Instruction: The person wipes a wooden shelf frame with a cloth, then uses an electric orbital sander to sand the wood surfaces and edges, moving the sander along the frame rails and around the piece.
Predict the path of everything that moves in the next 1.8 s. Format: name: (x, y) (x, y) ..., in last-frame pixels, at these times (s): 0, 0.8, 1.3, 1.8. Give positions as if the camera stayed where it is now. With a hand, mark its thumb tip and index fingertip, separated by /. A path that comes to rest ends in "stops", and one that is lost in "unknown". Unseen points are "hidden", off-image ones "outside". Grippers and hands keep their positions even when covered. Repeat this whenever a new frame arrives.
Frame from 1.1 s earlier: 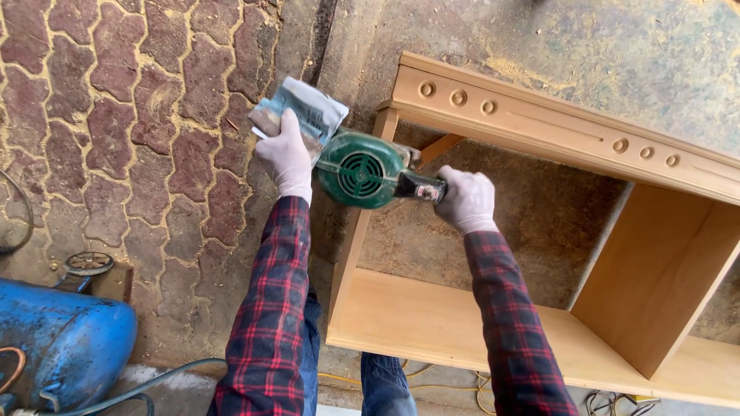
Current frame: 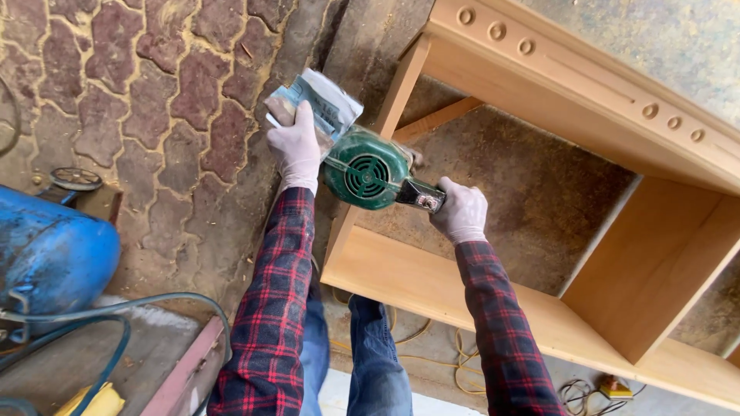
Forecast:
green electric orbital sander: (369, 171) (326, 248) (326, 234) (363, 159)
folded blue-white sandpaper sheets: (317, 105) (277, 199) (275, 187) (311, 94)
left hand: (304, 100)/(299, 122) (264, 199)/(264, 213) (261, 184)/(261, 196) (297, 90)/(292, 105)
right hand: (432, 198)/(439, 196) (387, 268)/(394, 265) (392, 253)/(398, 253) (434, 184)/(438, 181)

